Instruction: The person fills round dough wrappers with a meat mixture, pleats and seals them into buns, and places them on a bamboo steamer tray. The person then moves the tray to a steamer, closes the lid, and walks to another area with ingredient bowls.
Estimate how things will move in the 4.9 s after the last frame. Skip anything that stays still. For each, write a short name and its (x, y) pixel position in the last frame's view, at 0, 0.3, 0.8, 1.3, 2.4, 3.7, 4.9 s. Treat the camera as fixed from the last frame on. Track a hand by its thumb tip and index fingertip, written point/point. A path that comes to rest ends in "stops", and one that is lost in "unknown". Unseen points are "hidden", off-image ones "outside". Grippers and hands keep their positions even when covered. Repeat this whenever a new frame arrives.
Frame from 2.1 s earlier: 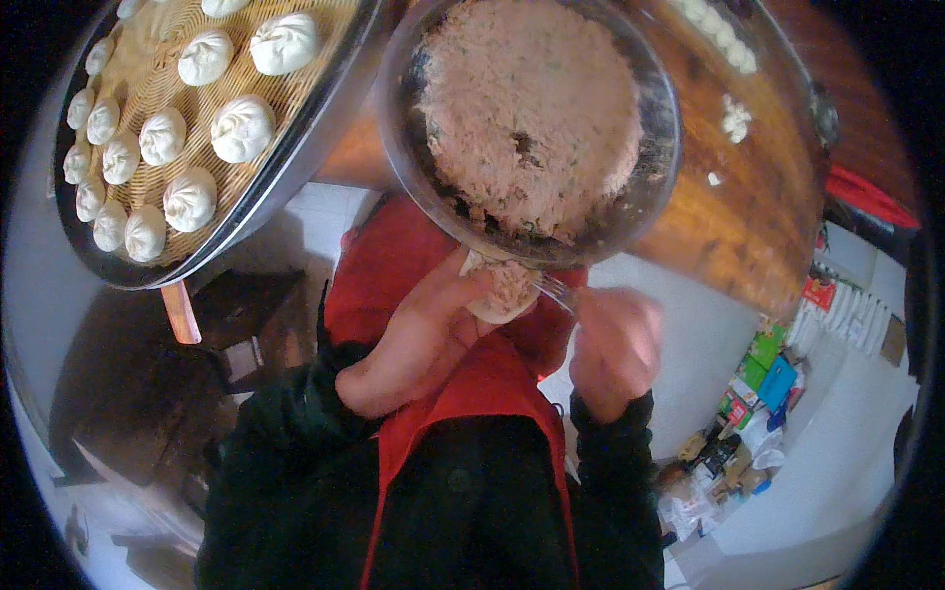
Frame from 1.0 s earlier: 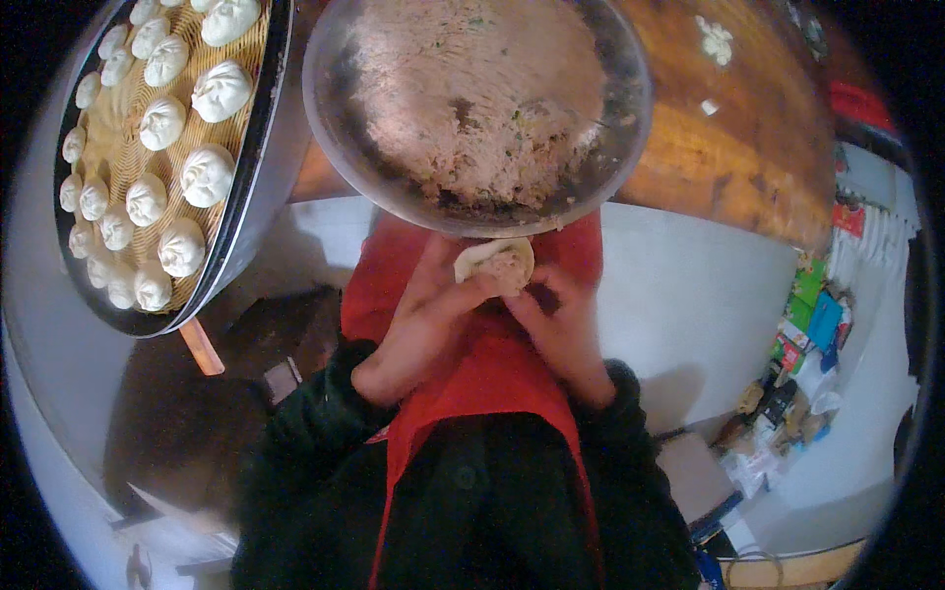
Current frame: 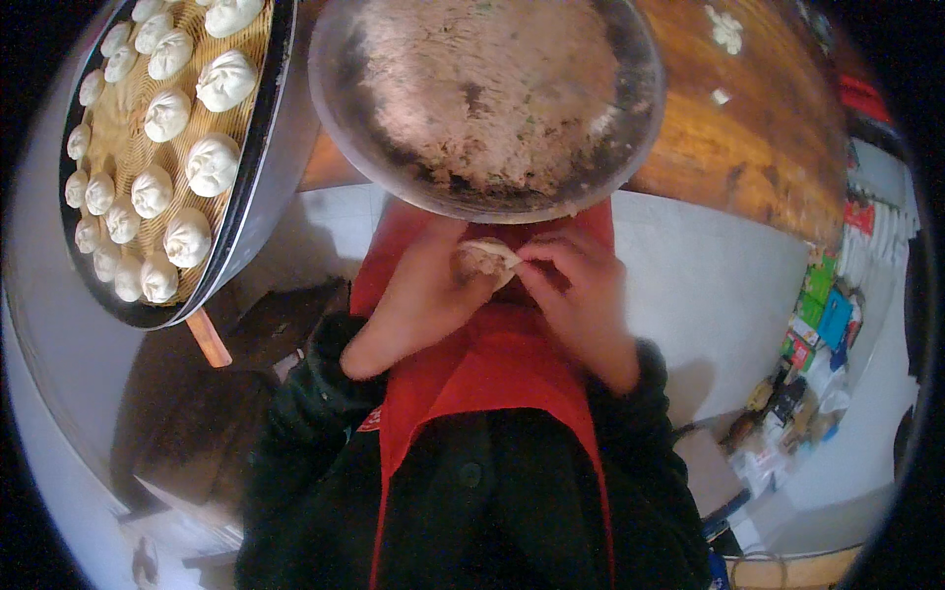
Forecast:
meat-filled dough bun: (487, 263) (484, 261) (480, 265) (494, 274) (486, 283) (459, 296) (442, 304)
left hand: (491, 257)/(498, 215) (492, 262)/(500, 233) (474, 258)/(481, 220) (499, 272)/(511, 252) (479, 288)/(507, 256) (430, 230)/(475, 284) (424, 227)/(455, 296)
right hand: (521, 272)/(527, 254) (515, 271)/(522, 254) (510, 271)/(514, 255) (522, 275)/(525, 258) (503, 286)/(499, 268) (479, 295)/(477, 281) (448, 324)/(442, 315)

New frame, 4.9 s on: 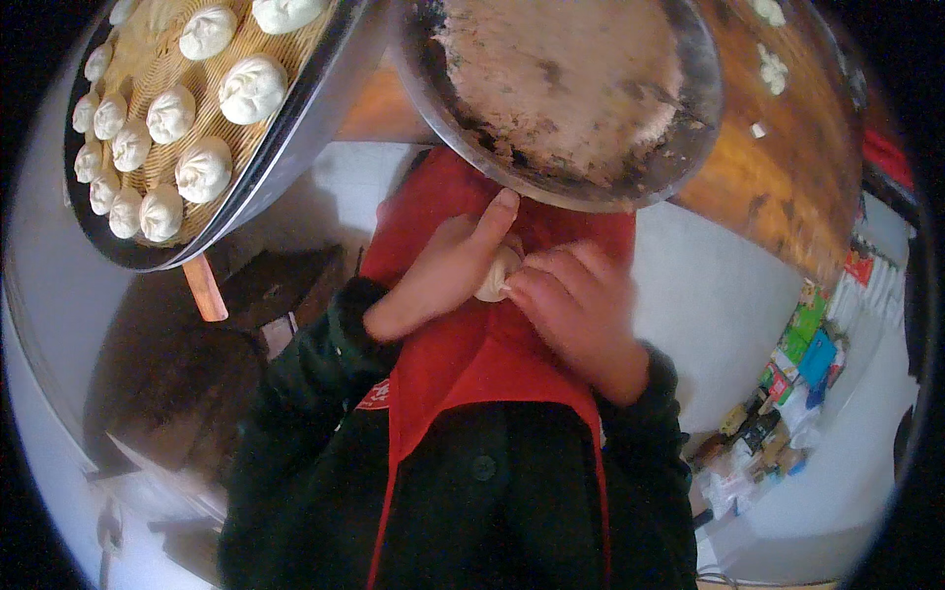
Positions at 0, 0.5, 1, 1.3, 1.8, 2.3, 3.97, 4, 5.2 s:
meat-filled dough bun: (498, 274) (414, 248) hidden hidden (90, 76) (104, 110) stops
dough wrapper / bun: hidden outside outside outside outside outside hidden hidden (600, 270)
left hand: (501, 189)/(514, 268) (308, 268)/(360, 223) unknown
right hand: (515, 293)/(518, 281) (720, 216)/(707, 210) (732, 138)/(743, 117) (737, 120)/(736, 114) (749, 108)/(743, 96) unknown

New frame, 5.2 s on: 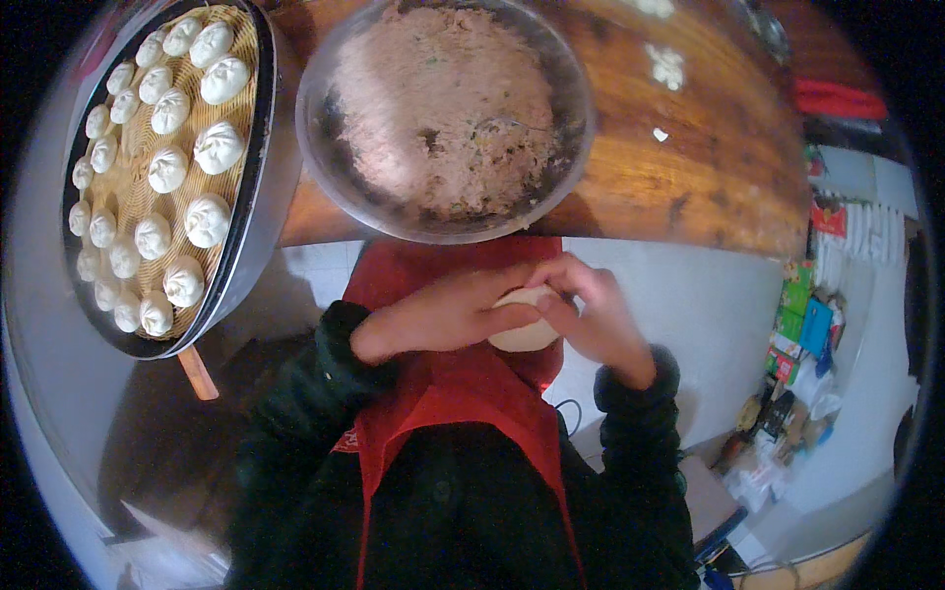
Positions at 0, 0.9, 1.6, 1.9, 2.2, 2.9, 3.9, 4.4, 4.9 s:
dough wrapper / bun: (523, 319) (491, 301) (446, 268) (442, 264) (441, 265) (422, 274) (432, 283) (456, 266) (454, 261)
metal fork: (540, 130) hidden (377, 191) (390, 194) (386, 218) hidden (407, 192) (396, 204) (397, 220)
left hand: (544, 316)/(554, 280) (431, 317)/(451, 296) (332, 278)/(357, 258) (324, 270)/(347, 248) (318, 269)/(344, 248) (328, 265)/(345, 237) (346, 264)/(366, 236) (378, 253)/(396, 225) (387, 263)/(404, 228)
right hand: (538, 299)/(534, 277) (569, 168)/(575, 147) (408, 201)/(385, 182) (407, 196)/(399, 183) (405, 221)/(390, 210) (432, 266)/(415, 249) (439, 213)/(413, 188) (422, 223)/(400, 201) (417, 221)/(409, 209)

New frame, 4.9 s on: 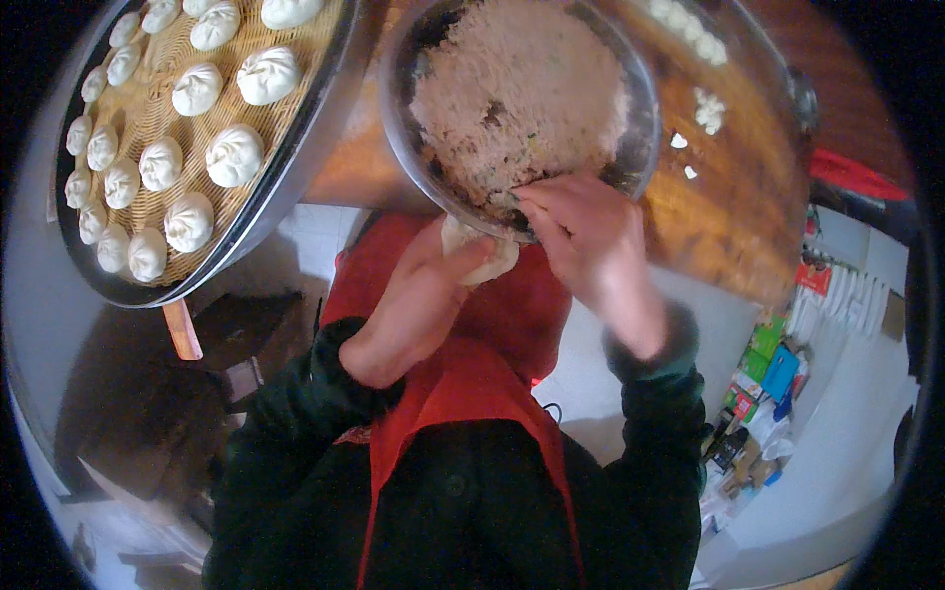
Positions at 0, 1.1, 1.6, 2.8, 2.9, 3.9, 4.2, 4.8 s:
dough wrapper / bun: (480, 249) (469, 272) (445, 256) (454, 237) (452, 239) (423, 259) (407, 257) (444, 258)
metal fork: (509, 201) (582, 193) (553, 194) (514, 180) (514, 179) (479, 292) (495, 267) (595, 150)
left hand: (489, 242)/(505, 209) (479, 269)/(494, 246) (461, 256)/(477, 235) (471, 238)/(489, 220) (467, 239)/(486, 223) (408, 246)/(443, 229) (386, 226)/(417, 220) (439, 258)/(462, 233)
right hand: (534, 208)/(530, 194) (590, 211)/(587, 192) (561, 208)/(552, 188) (521, 195)/(509, 168) (520, 198)/(507, 173) (477, 321)/(464, 302) (484, 297)/(477, 278) (601, 173)/(604, 140)

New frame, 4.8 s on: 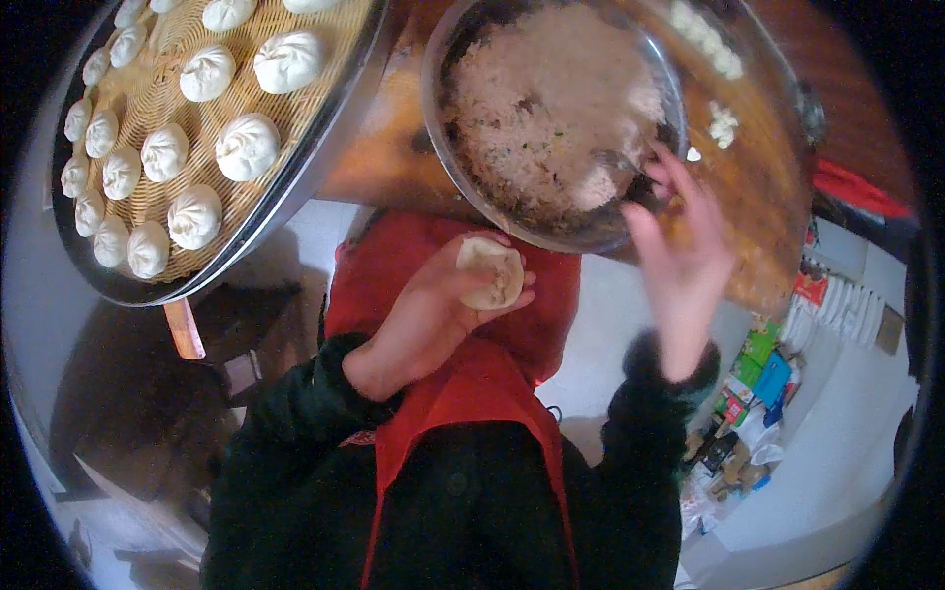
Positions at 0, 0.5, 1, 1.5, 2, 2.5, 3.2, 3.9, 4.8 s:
dough wrapper / bun: (489, 273) (529, 273) (527, 275) (505, 280) (502, 292) (505, 290) (502, 294) (497, 293) (514, 293)
left hand: (486, 274)/(507, 248) (527, 273)/(542, 247) (521, 272)/(542, 244) (514, 290)/(513, 234) (516, 294)/(520, 269) (507, 286)/(529, 245) (501, 290)/(521, 266) (500, 296)/(514, 283) (504, 294)/(520, 274)
right hand: (653, 203)/(661, 171) (586, 282)/(566, 282) (567, 292)/(575, 284) (514, 304)/(521, 292) (531, 298)/(539, 287) (525, 299)/(531, 284) (526, 295)/(533, 280) (519, 297)/(526, 284) (530, 297)/(533, 281)

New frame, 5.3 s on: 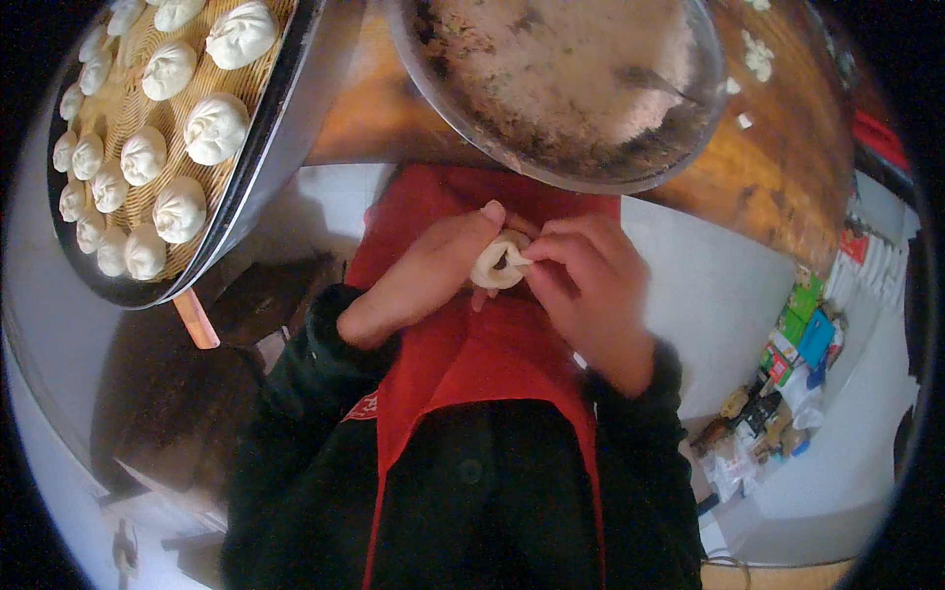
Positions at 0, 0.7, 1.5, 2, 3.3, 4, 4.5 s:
dough wrapper / bun: (501, 261) (489, 275) (481, 265) (472, 257) hidden hidden hidden
left hand: (497, 203)/(529, 252) (471, 208)/(509, 255) (462, 203)/(500, 243) (442, 169)/(489, 245) unknown
right hand: (526, 260)/(531, 246) (510, 273)/(514, 259) (502, 271)/(499, 252) (484, 301)/(488, 291) (736, 164)/(721, 178) unknown

